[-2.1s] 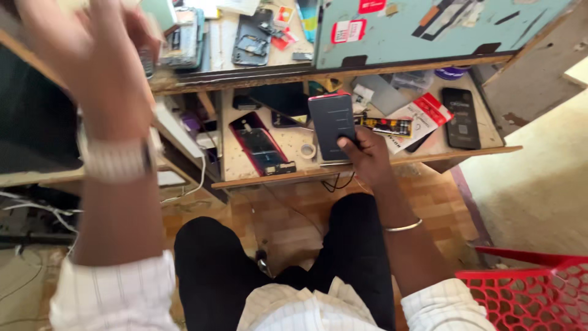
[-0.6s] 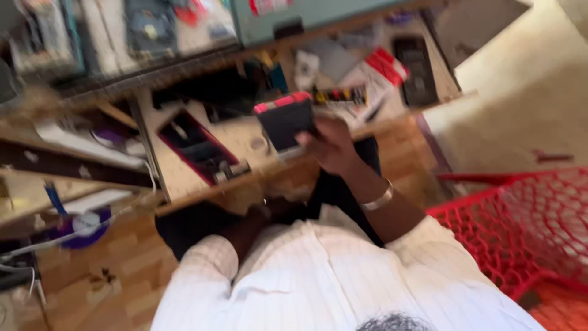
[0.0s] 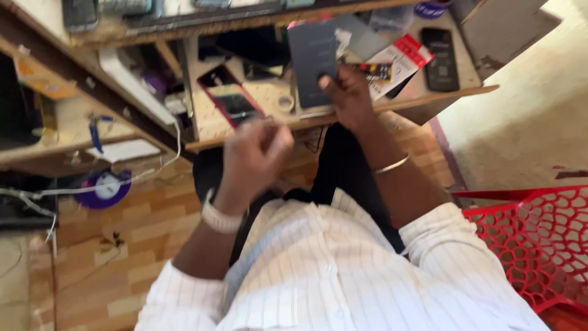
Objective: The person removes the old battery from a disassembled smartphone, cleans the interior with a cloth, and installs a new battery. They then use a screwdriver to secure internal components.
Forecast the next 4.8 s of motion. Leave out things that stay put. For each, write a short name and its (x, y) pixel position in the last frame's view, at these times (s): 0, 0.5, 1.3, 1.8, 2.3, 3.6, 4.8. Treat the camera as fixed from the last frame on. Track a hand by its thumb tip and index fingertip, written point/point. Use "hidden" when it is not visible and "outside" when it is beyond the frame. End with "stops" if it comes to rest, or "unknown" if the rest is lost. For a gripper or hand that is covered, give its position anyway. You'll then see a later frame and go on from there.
red-framed smartphone with open back: (314, 64) (282, 70) (275, 90) (272, 83) (255, 84) (255, 74) (270, 86)
left hand: (289, 135)/(285, 131) (268, 82)/(269, 75) (264, 94)/(266, 90) (261, 105)/(259, 80) (241, 89)/(256, 66) (251, 73)/(254, 59) (273, 119)/(240, 65)
right hand: (313, 73)/(307, 67) (302, 92)/(313, 63) (297, 109)/(301, 77) (298, 107)/(292, 89) (271, 127)/(274, 92) (278, 122)/(289, 71) (294, 97)/(290, 71)

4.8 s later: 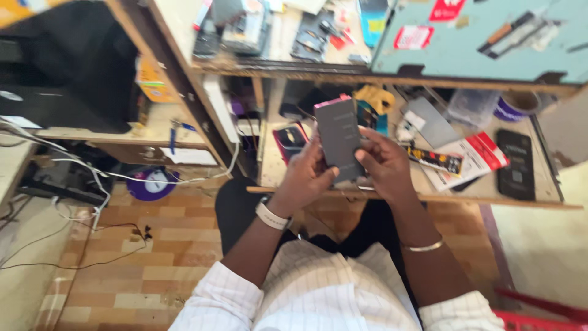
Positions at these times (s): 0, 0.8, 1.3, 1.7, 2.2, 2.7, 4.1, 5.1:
red-framed smartphone with open back: (339, 140) (340, 139) (339, 142) (340, 141) (340, 141) (339, 141) (318, 157) (271, 139)
left hand: (336, 169)/(319, 117) (336, 173)/(320, 122) (337, 173)/(317, 122) (336, 175)/(316, 124) (336, 174)/(317, 124) (336, 175)/(316, 124) (319, 157)/(338, 135) (268, 142)/(268, 125)
right hand: (357, 154)/(359, 130) (358, 156)/(361, 131) (358, 158)/(361, 133) (360, 158)/(362, 133) (359, 158)/(362, 135) (359, 158)/(363, 133) (350, 177)/(339, 174) (320, 192)/(322, 180)

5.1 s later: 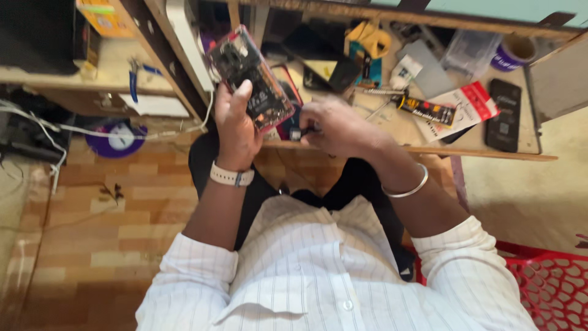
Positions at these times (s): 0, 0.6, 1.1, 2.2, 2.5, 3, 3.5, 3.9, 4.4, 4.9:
red-framed smartphone with open back: (250, 81) (252, 79) (253, 81) (267, 79) (281, 81) (281, 81) (279, 80) (287, 72) (288, 71) (292, 73)
small black phone speaker module: (301, 133) (321, 108) (322, 101) (336, 91) (324, 106) (307, 117) (306, 116) (316, 107) stops
left hand: (247, 84)/(247, 64) (248, 82)/(246, 60) (251, 82)/(249, 60) (274, 97)/(267, 57) (289, 113)/(275, 64) (288, 122)/(272, 64) (297, 117)/(276, 67) (307, 116)/(290, 71) (308, 119)/(292, 71) (307, 111)/(289, 67)
right hand: (304, 143)/(307, 130) (314, 114)/(318, 107) (315, 111)/(323, 96) (334, 91)/(332, 82) (336, 104)/(343, 90) (312, 106)/(325, 95) (317, 105)/(316, 98) (328, 101)/(326, 91) (323, 109)/(327, 89) (320, 115)/(330, 96)

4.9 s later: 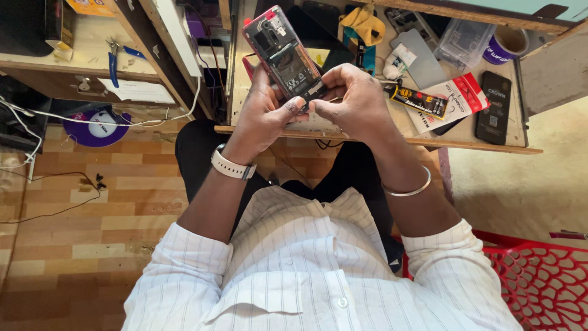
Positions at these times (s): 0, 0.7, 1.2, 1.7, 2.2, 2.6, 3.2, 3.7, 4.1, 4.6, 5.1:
small black phone speaker module: (311, 93) (309, 98) (307, 101) (307, 104) (308, 104) (308, 101) (309, 101) (307, 97) (307, 95) (307, 97) (308, 87)
left hand: (300, 100)/(281, 53) (294, 96)/(284, 59) (292, 97)/(286, 60) (296, 99)/(289, 60) (295, 95)/(286, 59) (290, 92)/(282, 59) (296, 99)/(282, 59) (296, 99)/(279, 56) (297, 103)/(276, 55) (302, 106)/(277, 55) (290, 96)/(267, 51)
right hand: (313, 104)/(324, 85) (310, 106)/(324, 83) (312, 107)/(329, 81) (316, 97)/(327, 94) (318, 92)/(330, 85) (320, 89)/(321, 80) (317, 90)/(320, 84) (315, 89)/(319, 76) (319, 86)/(320, 75) (321, 89)/(319, 75) (298, 100)/(315, 75)

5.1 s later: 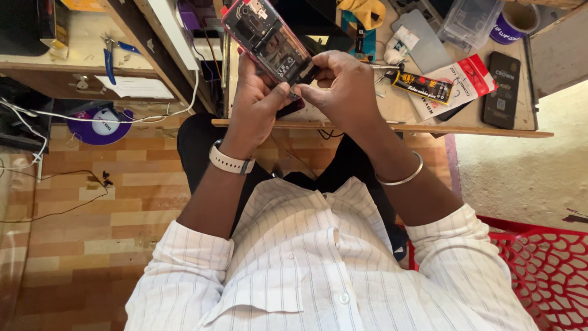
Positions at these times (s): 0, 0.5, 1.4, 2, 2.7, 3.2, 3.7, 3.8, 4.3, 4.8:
red-framed smartphone with open back: (269, 42) (271, 46) (271, 47) (271, 49) (271, 50) (270, 49) (269, 51) (255, 48) (257, 49) (253, 55)
small black phone speaker module: (305, 74) (302, 79) (303, 83) (299, 88) (301, 86) (301, 82) (301, 82) (291, 78) (288, 83) (287, 90)
silver precision screwdriver: (384, 66) (384, 66) (384, 66) (384, 66) (384, 66) (384, 66) (384, 66) (384, 66) (384, 66) (360, 49)
left hand: (286, 85)/(261, 39) (287, 84)/(265, 39) (293, 90)/(271, 41) (294, 92)/(273, 43) (290, 91)/(272, 44) (292, 90)/(266, 39) (287, 91)/(263, 43) (278, 86)/(248, 36) (273, 89)/(239, 18) (273, 90)/(269, 54)
right hand: (295, 89)/(312, 62) (301, 83)/(318, 63) (303, 91)/(317, 62) (302, 80)/(311, 74) (315, 74)/(316, 70) (316, 72)/(313, 68) (326, 59)/(324, 59) (355, 44)/(357, 36) (412, 78)/(419, 66) (378, 71)/(381, 62)

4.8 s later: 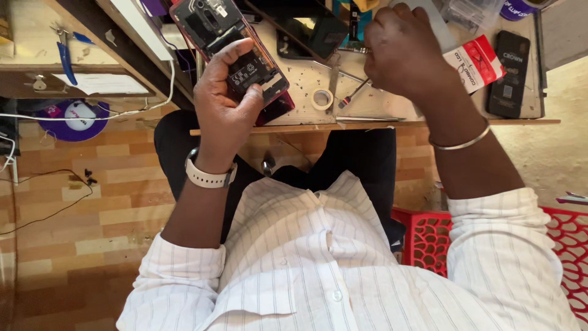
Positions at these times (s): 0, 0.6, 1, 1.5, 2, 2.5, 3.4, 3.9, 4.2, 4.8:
red-framed smartphone with open back: (230, 48) (230, 51) (233, 49) (235, 47) (241, 45) (268, 47) (264, 48) (255, 38) (253, 40) (253, 42)
small black phone speaker module: (272, 86) (272, 87) (275, 84) (275, 86) (282, 82) (300, 95) (290, 95) (290, 88) (291, 84) (291, 83)
silver precision screwdriver: (356, 50) (400, 35) (365, 60) (357, 75) (359, 69) (346, 65) (334, 63) (335, 61) (349, 80) (333, 85)
left hand: (256, 87)/(249, 46) (256, 87)/(253, 48) (269, 86)/(257, 50) (267, 87)/(260, 57) (277, 80)/(273, 65) (303, 92)/(297, 71) (289, 84)/(284, 77) (289, 81)/(283, 67) (280, 90)/(278, 59) (280, 91)/(281, 57)
right hand: (373, 54)/(376, 44) (394, 47)/(396, 28) (368, 68)/(370, 53) (355, 69)/(376, 45) (361, 62)/(383, 40) (359, 53)/(374, 37) (341, 55)/(359, 34) (332, 63)/(354, 35) (343, 83)/(368, 54) (324, 88)/(346, 60)

